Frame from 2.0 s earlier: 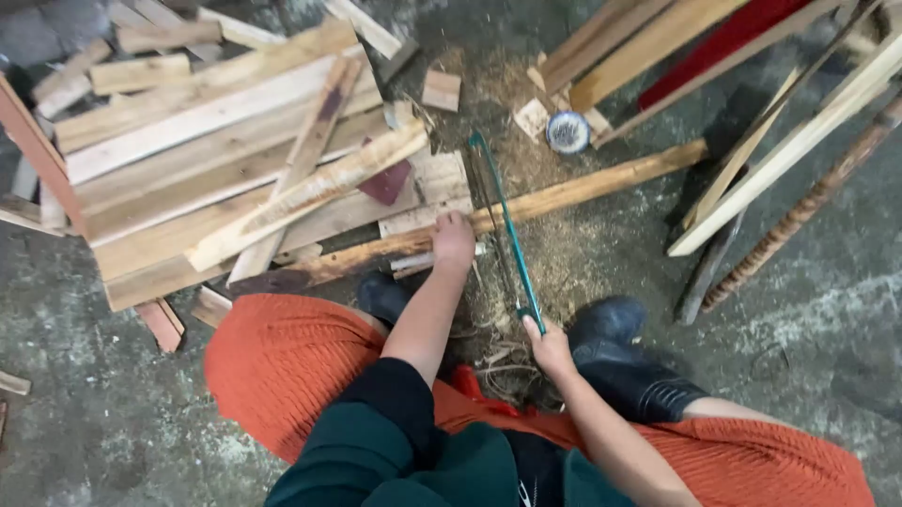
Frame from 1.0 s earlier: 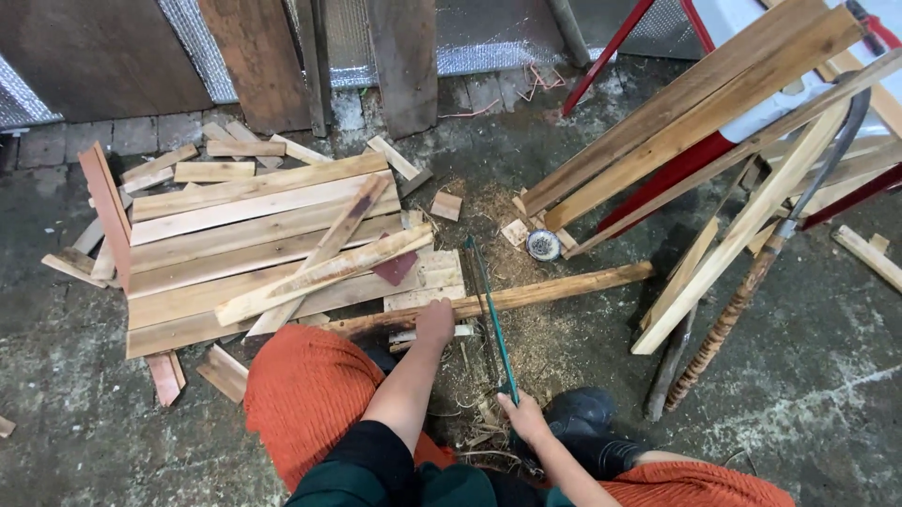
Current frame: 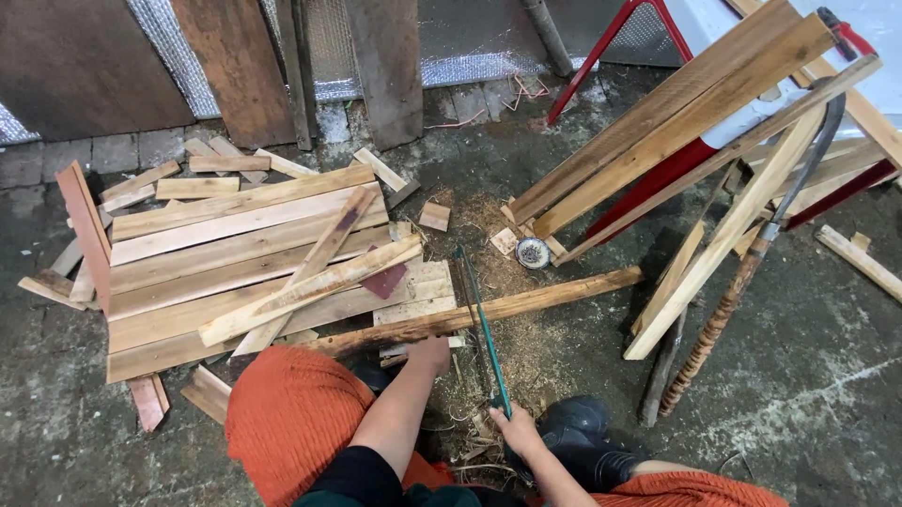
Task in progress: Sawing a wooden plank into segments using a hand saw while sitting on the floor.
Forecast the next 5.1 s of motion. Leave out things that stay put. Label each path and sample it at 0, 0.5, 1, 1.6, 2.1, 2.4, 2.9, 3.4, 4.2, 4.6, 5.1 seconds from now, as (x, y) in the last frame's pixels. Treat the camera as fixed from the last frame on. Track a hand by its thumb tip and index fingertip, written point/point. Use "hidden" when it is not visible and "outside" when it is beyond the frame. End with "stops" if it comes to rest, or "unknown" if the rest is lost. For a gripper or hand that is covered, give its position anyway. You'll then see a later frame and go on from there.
teal hacksaw: (482, 334) (483, 329) (477, 331) (482, 330) (485, 320) (483, 318) (484, 324) (475, 290) (489, 329) (469, 276) (478, 299)
long wooden plank with a dark end: (472, 314) (472, 314) (472, 314) (472, 314) (451, 316) stops
left hand: (433, 367)/(438, 355) (453, 444)/(454, 401) (407, 481)/(418, 472) (452, 396)/(443, 394) (430, 326)/(425, 326) (433, 325)/(430, 326) (427, 323)/(422, 319) (430, 324)/(430, 329) stops
right hand: (494, 413)/(495, 417) (491, 408)/(494, 414) (487, 409)/(492, 418) (494, 403)/(499, 426) (497, 395)/(500, 413) (501, 393)/(505, 415) (499, 397)/(506, 424) (489, 361)/(492, 382) (504, 404)/(507, 431) (481, 339)/(486, 359) (493, 365)/(497, 387)

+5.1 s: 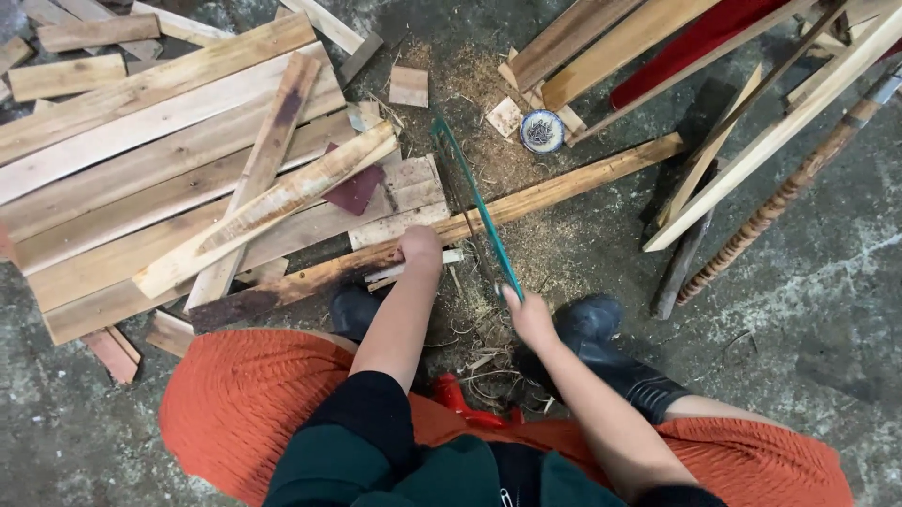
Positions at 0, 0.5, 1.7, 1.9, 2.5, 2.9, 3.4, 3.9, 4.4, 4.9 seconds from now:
teal hacksaw: (478, 211) (490, 247) (493, 231) (482, 194) (489, 219) (477, 188) (489, 196) (476, 187) (493, 232) (488, 226)
long wooden plank with a dark end: (445, 232) (444, 229) (465, 218) (466, 217) (465, 219) (471, 219) (469, 220) (460, 219) stops
left hand: (424, 237)/(424, 242) (422, 234)/(423, 240) (425, 231)/(424, 239) (426, 232)/(422, 235) (430, 230)/(430, 236) (433, 231)/(429, 236) (429, 230)/(419, 226) stops
right hand: (503, 289)/(509, 310) (520, 330)/(524, 351) (522, 321)/(531, 344) (507, 279)/(513, 299) (519, 307)/(526, 326) (493, 269)/(501, 285) (514, 272)/(521, 297) (496, 255)/(502, 275) (522, 323)/(529, 349) (515, 324)/(523, 348)

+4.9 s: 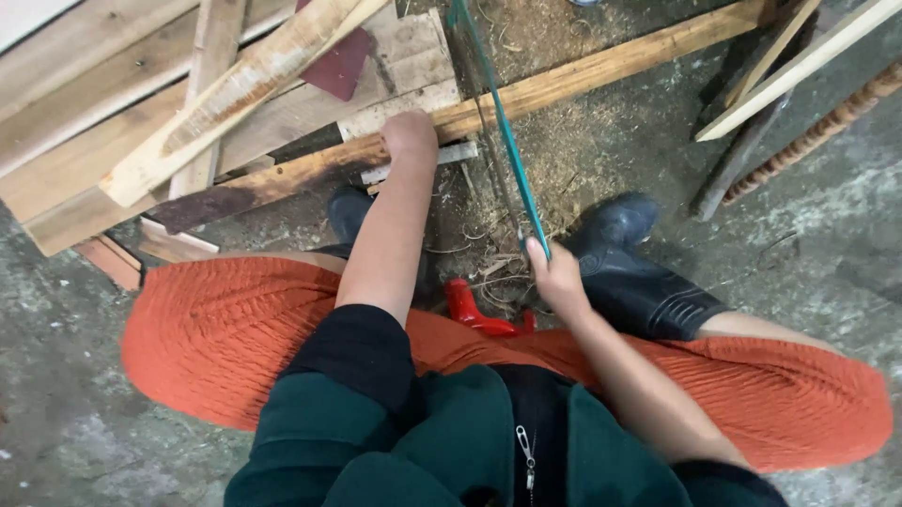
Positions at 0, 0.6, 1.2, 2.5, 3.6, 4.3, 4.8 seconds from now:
teal hacksaw: (500, 127) (500, 137) (499, 122) (503, 125) (509, 150) (501, 145) (488, 116)
right hand: (528, 244)/(535, 269) (525, 251)/(535, 275) (521, 233)/(529, 256) (528, 233)/(532, 264) (536, 254)/(542, 282) (527, 242)/(534, 265) (508, 211)/(512, 233)

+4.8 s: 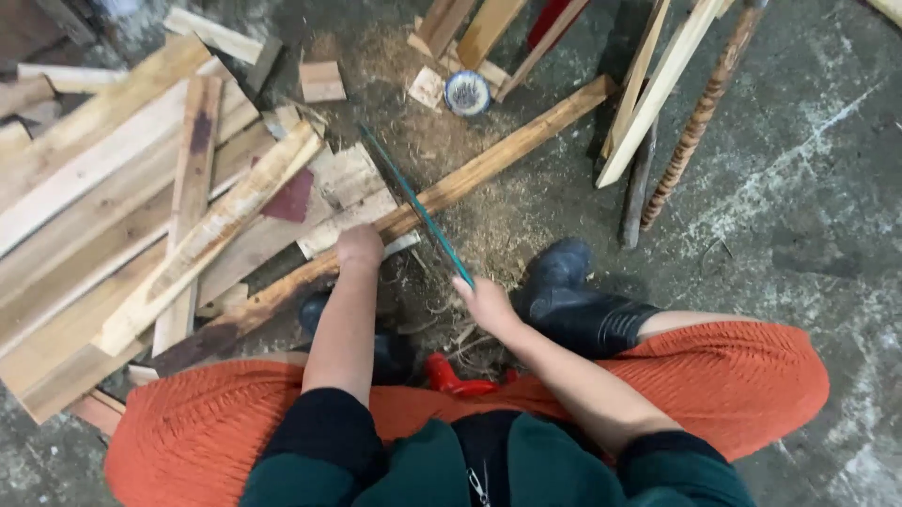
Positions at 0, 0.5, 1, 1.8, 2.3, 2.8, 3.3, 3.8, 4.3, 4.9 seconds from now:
teal hacksaw: (417, 208) (404, 185) (413, 193) (443, 236) (443, 236) (442, 239) (439, 238) (438, 237) stops
long wooden plank with a dark end: (395, 224) (402, 221) (415, 214) (400, 227) (400, 227) (400, 227) (400, 227) (400, 227) (400, 227) (389, 235)
left hand: (368, 237)/(368, 244) (367, 224)/(360, 225) (387, 224)/(386, 227) (293, 185)/(260, 166) (277, 197)/(211, 223) (294, 201)/(234, 214) (301, 204)/(237, 206) (371, 172)/(362, 165) (372, 205)/(359, 197) (370, 235)/(364, 243)
right hand: (453, 281)/(464, 300) (447, 258)/(462, 275) (459, 265)/(474, 285) (487, 318)/(501, 331) (486, 317)/(500, 329) (482, 320)/(496, 329) (478, 318)/(493, 326) (480, 320)/(494, 329) (477, 322)/(491, 332) (475, 323)/(486, 332)

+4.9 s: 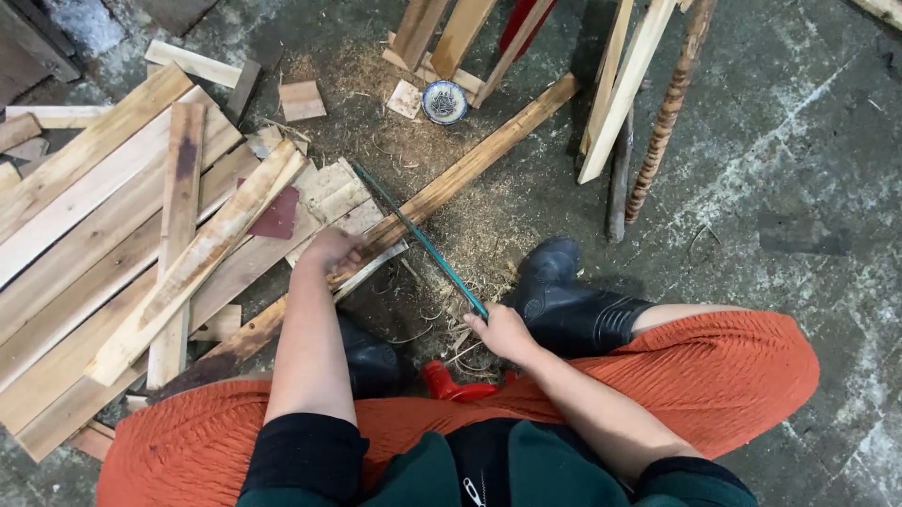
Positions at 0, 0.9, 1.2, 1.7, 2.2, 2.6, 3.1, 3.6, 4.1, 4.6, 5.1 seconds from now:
teal hacksaw: (419, 239) (421, 240) (423, 239) (425, 239) (421, 238) (428, 225) (414, 204) (424, 220) (413, 219) (393, 205) (397, 203)
long wooden plank with a dark end: (378, 239) (382, 238) (384, 236) (385, 235) (388, 225) (400, 216) (405, 219) (399, 222) (387, 219) (381, 219) (378, 222)
left hand: (361, 242)/(357, 250) (364, 243)/(359, 254) (367, 242)/(359, 252) (364, 243)/(359, 251) (388, 252)/(375, 233) (374, 229)/(373, 227) (381, 236)/(375, 224) (376, 238)/(374, 231) (377, 243)/(360, 223) (367, 235)/(364, 228) (367, 234)/(365, 229)
right hand: (468, 320)/(481, 328) (469, 320)/(484, 328) (469, 320)/(484, 327) (470, 319)/(485, 327) (465, 317)/(482, 327) (480, 302)/(492, 325) (445, 276)/(462, 292) (465, 299)/(481, 317) (467, 300)/(483, 317) (450, 279)/(468, 298) (455, 274)/(464, 304)

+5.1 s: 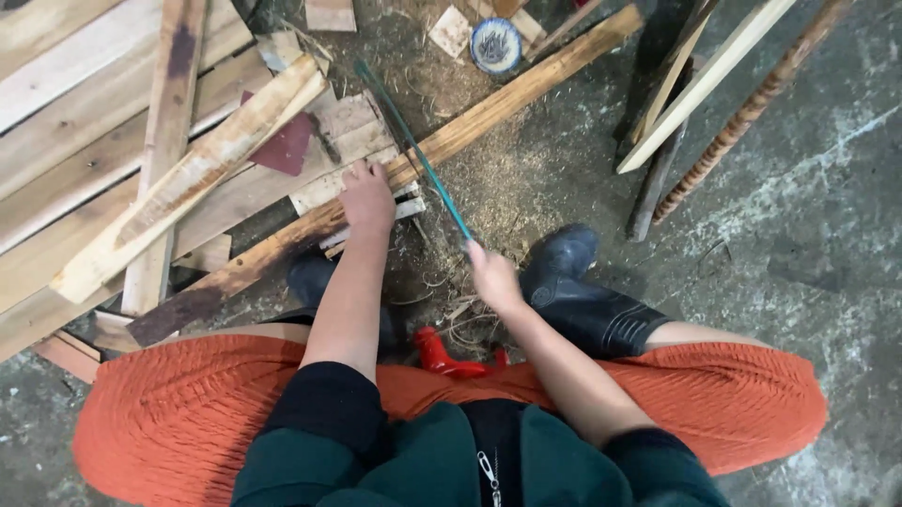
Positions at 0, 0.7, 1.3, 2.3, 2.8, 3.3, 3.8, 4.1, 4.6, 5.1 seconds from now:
teal hacksaw: (417, 155) (422, 180) (442, 204) (395, 162) (395, 162) (427, 208) (421, 155) (439, 206) (446, 216) (446, 207)
long wooden plank with a dark end: (395, 173) (381, 178) (387, 183) (394, 183) (409, 178) (388, 183) (392, 182) (394, 185) (380, 191) (388, 188)
left hand: (376, 182)/(374, 176) (373, 189)/(369, 175) (363, 175)/(344, 180) (364, 172)/(347, 184) (359, 173)/(345, 188) (362, 167)/(348, 178) (363, 170)/(349, 182) stops
right hand: (470, 246)/(470, 276) (476, 258)/(479, 294) (482, 297)/(487, 314) (573, 145)/(588, 142) (446, 293)/(441, 239) (452, 315)/(461, 282) (438, 262)/(449, 244) (467, 318)/(474, 302) (470, 338)/(482, 321) (473, 319)/(479, 305)

